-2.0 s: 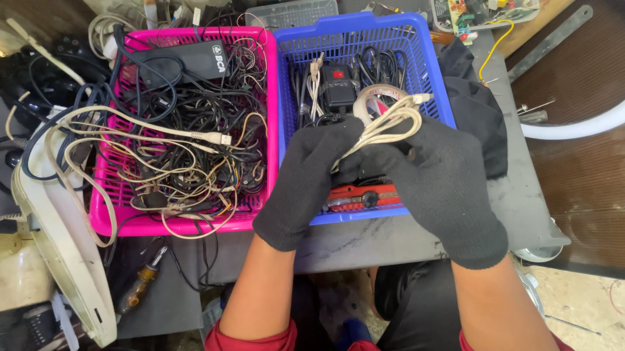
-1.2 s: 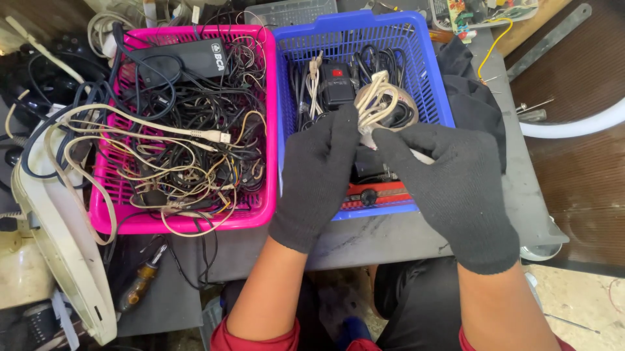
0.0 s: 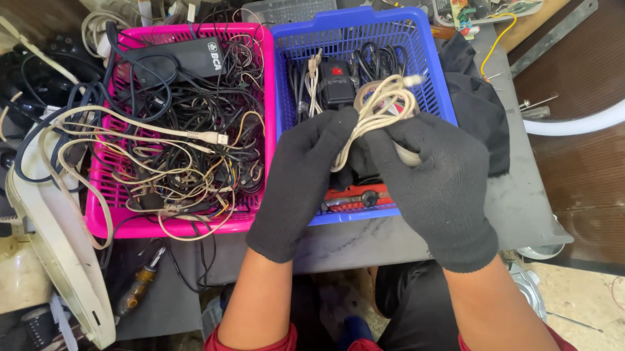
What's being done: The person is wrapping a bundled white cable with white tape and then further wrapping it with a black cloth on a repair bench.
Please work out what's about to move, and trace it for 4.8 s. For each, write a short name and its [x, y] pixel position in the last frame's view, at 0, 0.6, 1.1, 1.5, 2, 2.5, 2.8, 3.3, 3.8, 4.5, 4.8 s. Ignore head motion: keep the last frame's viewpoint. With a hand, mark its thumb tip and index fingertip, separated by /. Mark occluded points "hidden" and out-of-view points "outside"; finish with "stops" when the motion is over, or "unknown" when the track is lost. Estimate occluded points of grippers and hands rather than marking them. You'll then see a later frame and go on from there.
bundled white USB cable: [371, 117] [374, 106] [369, 103] [376, 112] [369, 116] [367, 117] [367, 121] [363, 123] [366, 122] [367, 103] [370, 102]
white tape roll: [406, 154] [407, 148] [405, 148] [410, 144] [408, 143] [414, 146] [412, 141] [404, 141] [406, 135] [392, 125] [397, 134]
left hand: [352, 114]/[353, 158] [369, 123]/[371, 104] [351, 119]/[367, 111] [363, 124]/[371, 114] [368, 134]/[381, 114] [366, 126]/[376, 136] [368, 127]/[380, 119] [358, 124]/[346, 152] [362, 130]/[361, 119] [360, 142]/[356, 95] [363, 137]/[366, 88]
right hand: [377, 123]/[394, 164] [384, 121]/[396, 157] [377, 125]/[379, 144] [384, 126]/[405, 161] [385, 127]/[386, 119] [389, 127]/[392, 143] [387, 127]/[394, 153] [376, 131]/[385, 142] [381, 130]/[391, 147] [389, 117]/[418, 162] [389, 114]/[420, 164]

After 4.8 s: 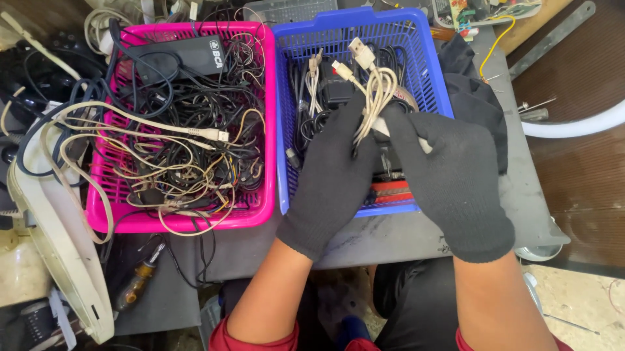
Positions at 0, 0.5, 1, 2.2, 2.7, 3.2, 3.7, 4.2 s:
bundled white USB cable: [373, 102] [378, 99] [371, 102] [328, 110] [341, 114] [366, 133] [380, 127] [355, 109]
white tape roll: [400, 135] [419, 139] [407, 140] [403, 137] [405, 134] [403, 141] stops
left hand: [366, 137]/[370, 89] [371, 136]/[382, 88] [376, 129]/[384, 113] [338, 117]/[329, 135] [342, 122]/[352, 105] [360, 123]/[373, 107] [375, 125]/[372, 120] [348, 126]/[365, 111]
right hand: [392, 115]/[422, 164] [388, 115]/[392, 151] [389, 126]/[398, 152] [381, 126]/[385, 132] [385, 123]/[388, 134] [380, 127]/[379, 133] [393, 133]/[407, 163] [386, 123]/[394, 149]

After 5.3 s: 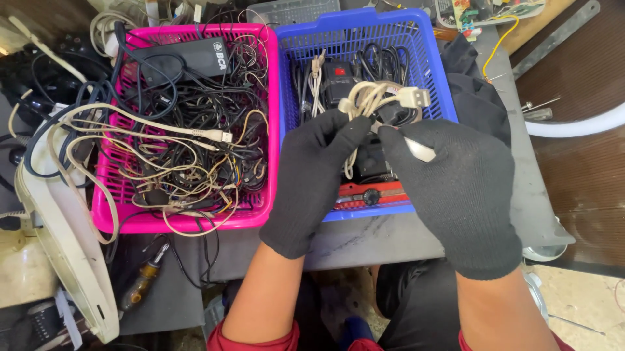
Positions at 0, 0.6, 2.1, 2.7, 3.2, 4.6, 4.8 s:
bundled white USB cable: [361, 109] [348, 113] [341, 113] [339, 114] [339, 107] [317, 101] [313, 97]
white tape roll: [412, 146] [388, 137] [378, 129] [361, 136] [356, 135] [350, 124] [345, 129]
red utility knife: [371, 195] [371, 195] [367, 193] [364, 195] [455, 120] [444, 88] [420, 87]
left hand: [366, 121]/[356, 151] [354, 120]/[361, 137] [349, 111]/[350, 131] [348, 112]/[333, 144] [346, 109]/[320, 139] [322, 97]/[335, 106] [318, 94]/[315, 126]
right hand: [389, 127]/[396, 145] [382, 129]/[392, 153] [370, 198]/[369, 181] [350, 200]/[351, 198] [481, 86]/[475, 106] [477, 83]/[457, 52] [440, 113]/[437, 76]

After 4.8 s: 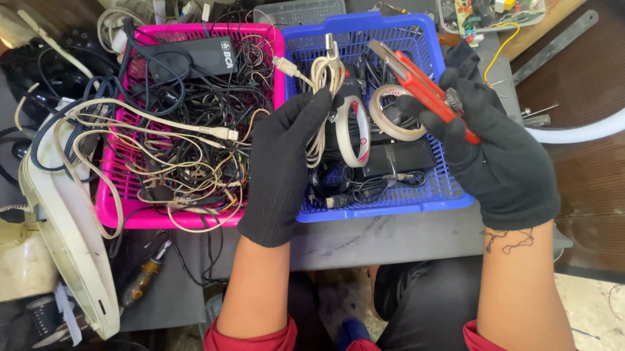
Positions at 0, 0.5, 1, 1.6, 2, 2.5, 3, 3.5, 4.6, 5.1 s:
bundled white USB cable: [322, 99] [324, 101] [326, 100] [341, 99] [346, 101] [364, 130] [382, 139] [386, 146] [334, 125] [338, 109]
white tape roll: [353, 132] [355, 132] [355, 132] [356, 140] [357, 133] [366, 117] [376, 118] [372, 120] [367, 123] [375, 119]
red utility knife: [426, 93] [409, 83] [399, 135] [408, 142] [403, 143] [401, 151] [409, 155] [407, 152] [392, 146] [392, 145]
left hand: [327, 97]/[323, 128] [329, 98]/[346, 101] [333, 97]/[347, 107] [343, 107]/[354, 117] [354, 108]/[347, 129] [362, 146]/[368, 123] [363, 149]/[376, 119] [360, 149]/[372, 121] [299, 106]/[305, 114] [343, 115]/[332, 148]
right hand: [445, 118]/[442, 82] [421, 130]/[431, 114] [418, 140]/[439, 173] [391, 149]/[410, 139] [391, 167]/[426, 146] [397, 164]/[397, 151] [404, 169]/[408, 179] [394, 156]/[381, 145] [392, 168]/[375, 142] [393, 169]/[375, 127]

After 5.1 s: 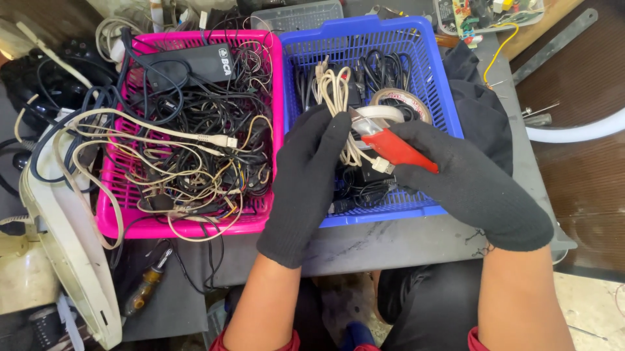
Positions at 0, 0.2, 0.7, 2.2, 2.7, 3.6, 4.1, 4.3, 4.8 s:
bundled white USB cable: [339, 112] [344, 108] [334, 99] [324, 98] [335, 100] [334, 104] stops
white tape roll: [376, 122] [373, 120] [367, 122] [360, 133] [365, 140] [366, 141] [365, 142] [365, 141] [373, 148]
red utility knife: [394, 147] [394, 145] [388, 156] [376, 147] [406, 129] [397, 165] [405, 144] [434, 118] [414, 117]
left hand: [344, 118]/[334, 151] [348, 118]/[347, 122] [339, 115]/[340, 112] [329, 116]/[334, 113] [337, 119]/[341, 117] [338, 121]/[341, 124] [338, 121]/[342, 120] [334, 117]/[341, 127] [330, 118]/[340, 131]
right hand: [395, 171]/[377, 129] [392, 165]/[382, 115] [399, 149]/[371, 139] [389, 153]/[375, 129] [423, 135]/[404, 114] [406, 169]/[384, 163] [421, 149]/[402, 136] [441, 121]/[424, 117] [390, 141]/[398, 111]

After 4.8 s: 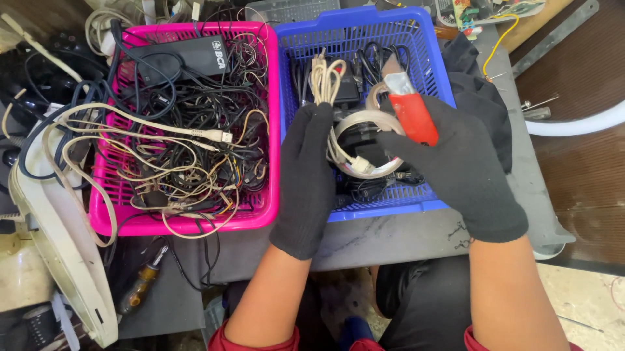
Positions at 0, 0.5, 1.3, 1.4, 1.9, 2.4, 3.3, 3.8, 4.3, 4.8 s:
bundled white USB cable: [325, 102] [322, 94] [361, 105] [364, 106] [368, 115] [374, 111] [383, 104] [376, 112] [371, 107] [383, 104]
white tape roll: [368, 144] [370, 173] stops
red utility knife: [411, 112] [400, 133] [407, 143] [408, 145] [414, 153] [413, 151] hidden hidden hidden hidden
left hand: [324, 114]/[335, 127] [331, 107]/[337, 105] [350, 119]/[358, 134] [352, 120]/[364, 115] [356, 120]/[366, 128] [365, 131]/[371, 113] [358, 138]/[370, 106] [365, 129]/[368, 110] [346, 115]/[360, 112] [357, 116]/[360, 112]
right hand: [386, 137]/[394, 106] [386, 151]/[400, 147] [387, 125]/[373, 134] [386, 125]/[377, 142] [390, 129]/[384, 144] [388, 133]/[384, 140] [383, 123]/[382, 134] [404, 121]/[373, 95] [368, 131]/[362, 133] [384, 127]/[375, 135]

